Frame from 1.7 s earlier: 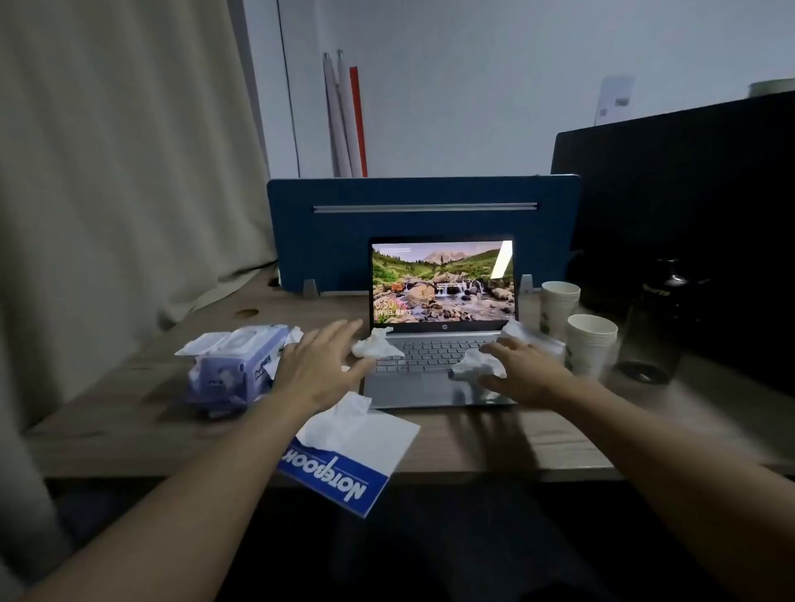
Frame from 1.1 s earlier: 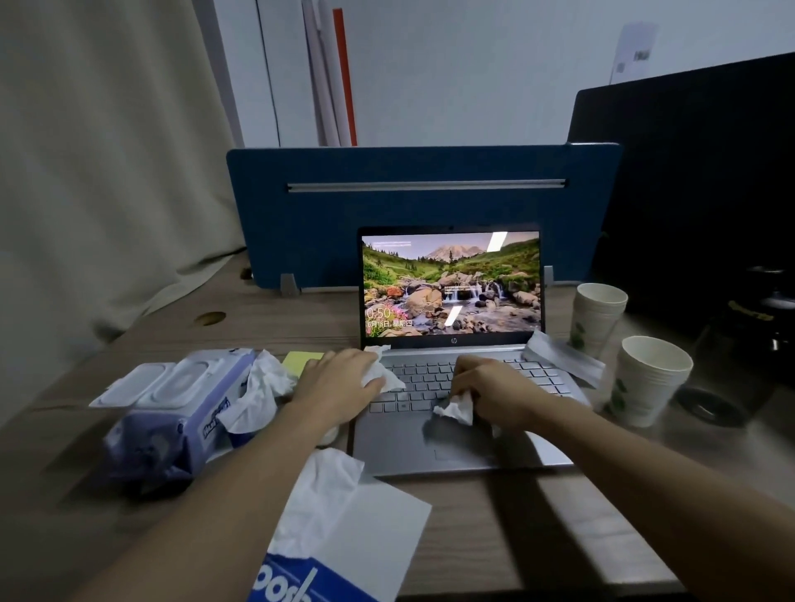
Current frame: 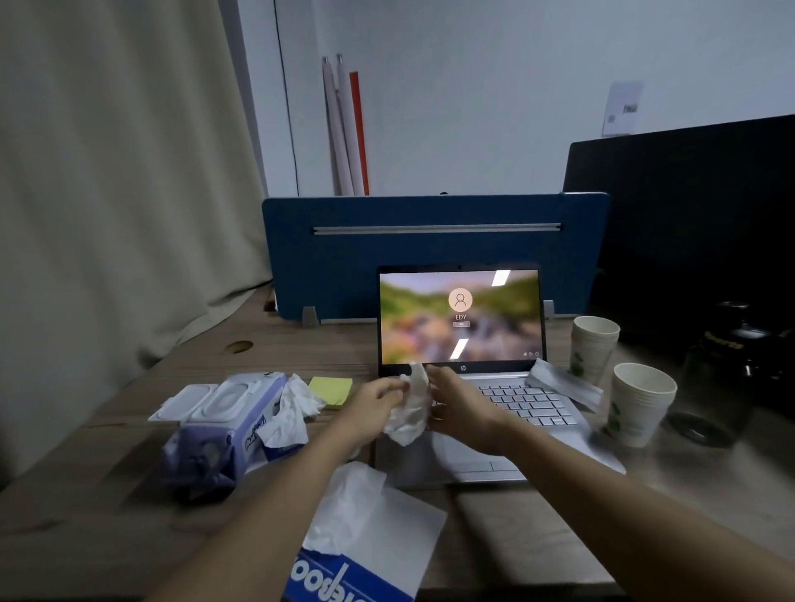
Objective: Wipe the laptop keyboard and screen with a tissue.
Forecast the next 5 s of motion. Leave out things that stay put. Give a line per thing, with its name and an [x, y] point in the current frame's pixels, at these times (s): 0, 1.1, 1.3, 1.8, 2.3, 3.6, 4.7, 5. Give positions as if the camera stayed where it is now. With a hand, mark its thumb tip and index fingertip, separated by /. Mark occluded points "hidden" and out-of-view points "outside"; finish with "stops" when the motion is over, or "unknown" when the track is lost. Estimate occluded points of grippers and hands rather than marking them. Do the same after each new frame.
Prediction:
crumpled white tissue: [406, 410] [389, 388] [381, 389] [357, 385] [331, 389] [285, 393] [327, 403] [320, 406]
folded white tissue: [564, 384] [543, 372] [540, 373] [401, 385] [367, 402] hidden hidden hidden
large white tissue: [344, 506] [344, 506] [344, 506] [344, 506] [344, 506] [350, 436] [353, 427] [343, 426]
left hand: [399, 390]/[409, 385] [369, 389]/[376, 377] [353, 397]/[374, 381] [346, 365]/[355, 376] [320, 396]/[326, 378] [268, 377]/[280, 380] [310, 401]/[306, 390] [293, 403]/[287, 400]
right hand: [423, 370]/[400, 386] [541, 384]/[537, 391] [534, 383]/[533, 393] [430, 402]/[391, 372] [397, 422]/[350, 409] [376, 398]/[370, 402] [369, 380]/[355, 381] [356, 381]/[351, 379]

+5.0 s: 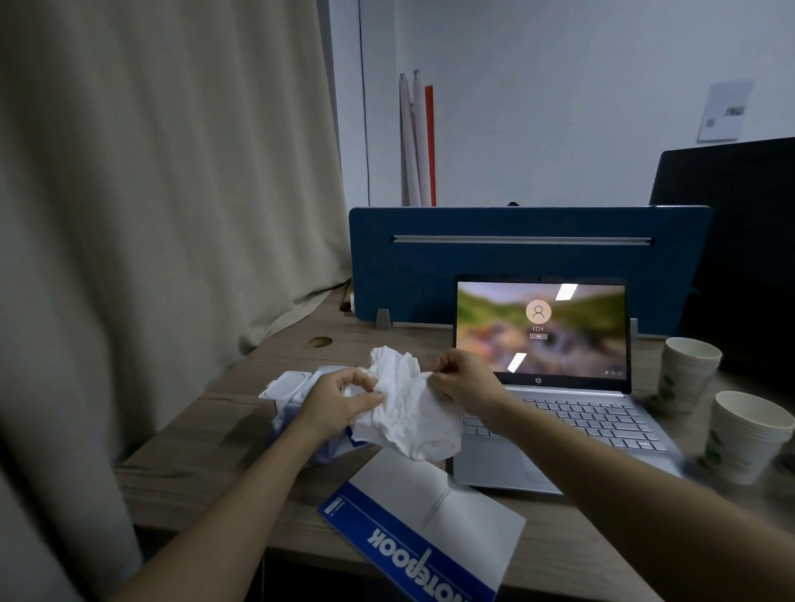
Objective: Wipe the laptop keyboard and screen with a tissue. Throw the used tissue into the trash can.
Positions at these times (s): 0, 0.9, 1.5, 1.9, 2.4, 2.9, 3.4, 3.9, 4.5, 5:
crumpled white tissue: [405, 401] [307, 378] [310, 383] [357, 366] [419, 370] [520, 429] [779, 601] outside outside outside
crumpled white tissue: hidden [370, 404] [381, 384] [403, 342] [452, 354] hidden hidden hidden hidden hidden
left hand: [381, 395]/[376, 391] [277, 373]/[271, 360] [281, 378]/[288, 365] [345, 363]/[353, 345] [403, 369]/[408, 348] [489, 417]/[490, 366] [698, 557]/[687, 482] outside outside outside
right hand: [438, 381]/[435, 378] [387, 394]/[386, 373] [381, 377]/[384, 367] [399, 336]/[404, 332] [434, 358]/[449, 351] [533, 427]/[505, 384] [748, 566]/[729, 541] outside outside outside

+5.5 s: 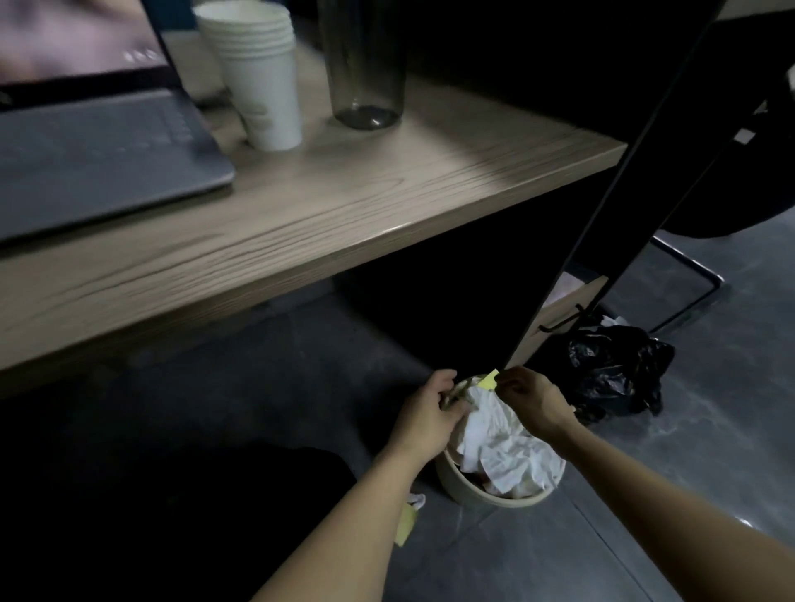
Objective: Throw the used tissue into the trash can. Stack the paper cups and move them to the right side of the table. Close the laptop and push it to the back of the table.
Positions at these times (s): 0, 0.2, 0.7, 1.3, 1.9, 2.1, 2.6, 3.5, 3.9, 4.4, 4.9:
stack of white paper cups: [255, 74] [255, 74] [255, 74] [269, 85] [261, 41] outside outside [235, 7] [245, 4] stops
silver HP laptop: [93, 118] [93, 118] [93, 118] [93, 118] [93, 118] [93, 118] [93, 118] [93, 118] [93, 118] [68, 141] [86, 149]
left hand: [463, 401]/[455, 372] [434, 390]/[428, 359] [333, 326]/[331, 289] [171, 19]/outside outside outside outside outside outside outside outside
right hand: [500, 388]/[496, 379] [465, 377]/[463, 366] [380, 289]/[380, 288] [263, 66]/[297, 13] outside outside outside outside outside outside outside

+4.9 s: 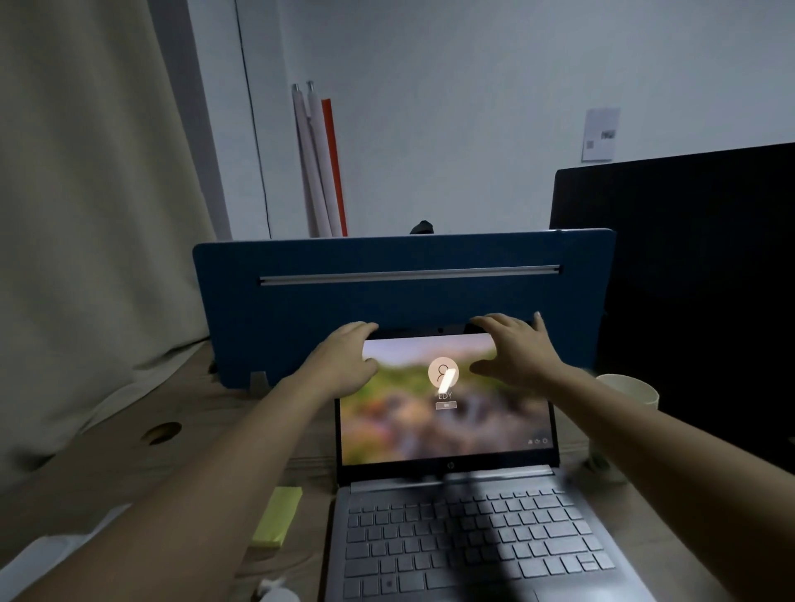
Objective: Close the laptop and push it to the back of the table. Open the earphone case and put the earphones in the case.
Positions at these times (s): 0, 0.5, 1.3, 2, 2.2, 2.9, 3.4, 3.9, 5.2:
silver HP laptop: [452, 472] [460, 492] outside [483, 587] [480, 573] [442, 459] [431, 423] [429, 421] [428, 432]
left hand: [371, 359]/[373, 320] [371, 365]/[377, 328] [410, 597]/[401, 542] outside/[407, 598] outside/[406, 579] [390, 507]/[391, 462] [388, 458]/[385, 426] [383, 451]/[379, 421] outside/[287, 551]
right hand: [469, 361]/[471, 313] [494, 373]/[489, 319] [548, 586]/[534, 520] outside/[516, 599] outside/[508, 580] [468, 501]/[463, 462] [450, 453]/[448, 424] [447, 452]/[446, 421] outside/[444, 592]

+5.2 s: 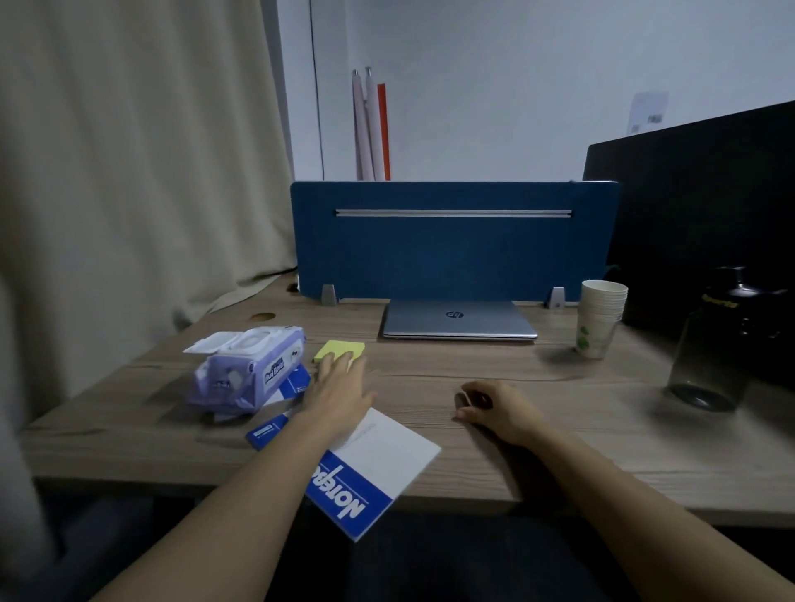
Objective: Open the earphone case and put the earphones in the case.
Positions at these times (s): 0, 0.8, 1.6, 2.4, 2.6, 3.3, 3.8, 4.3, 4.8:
round white earphone case: hidden [398, 355] [404, 344] [409, 349] [417, 348] stops
white earbud: [331, 363] [331, 363] [331, 363] [331, 363] [331, 363] [331, 363] [331, 363] [354, 363] [382, 361]
left hand: [375, 388]/[365, 353] [403, 363]/[390, 333] [402, 354]/[396, 333] [409, 360]/[402, 345] [412, 365]/[407, 343] [405, 369]/[405, 348] [361, 370]/[363, 345] [358, 364]/[360, 358] [400, 363]/[401, 361]
right hand: [455, 412]/[461, 389] [425, 365]/[425, 357] [419, 356]/[412, 353] [419, 354]/[418, 359] [436, 348]/[430, 350] [442, 340]/[437, 336] [455, 341]/[449, 339] [455, 346]/[448, 343] [438, 362]/[430, 360]

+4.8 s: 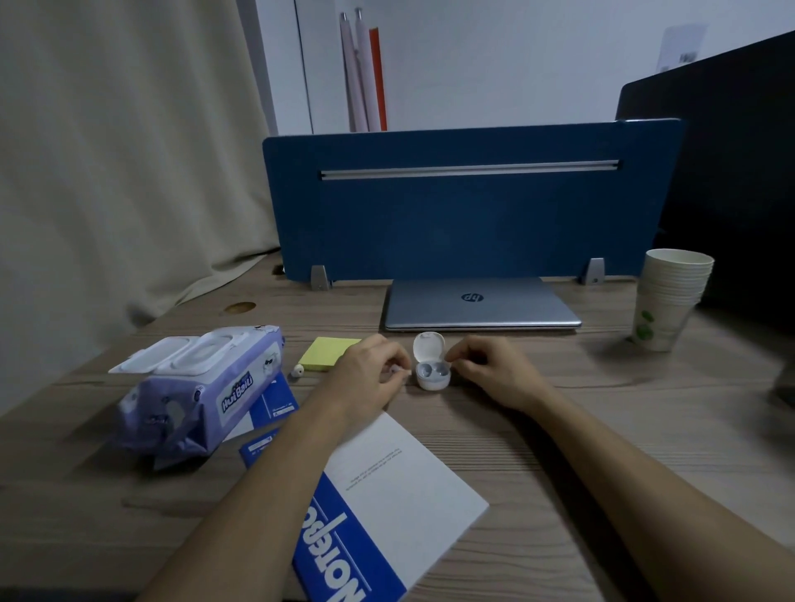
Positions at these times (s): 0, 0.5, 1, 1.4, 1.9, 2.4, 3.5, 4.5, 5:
white earbud: [386, 366] [421, 363] [422, 360] [421, 366] [421, 366] [421, 366] hidden hidden hidden
white earbud: [297, 371] [297, 371] [297, 371] hidden hidden hidden [429, 370] stops
left hand: [407, 370]/[408, 368] [415, 360]/[421, 361] [416, 364]/[434, 353] [358, 351]/[367, 328] [308, 372]/[321, 340] [353, 343]/[352, 341] [431, 365]/[421, 368] [415, 365]/[409, 366] [425, 371]/[410, 362]

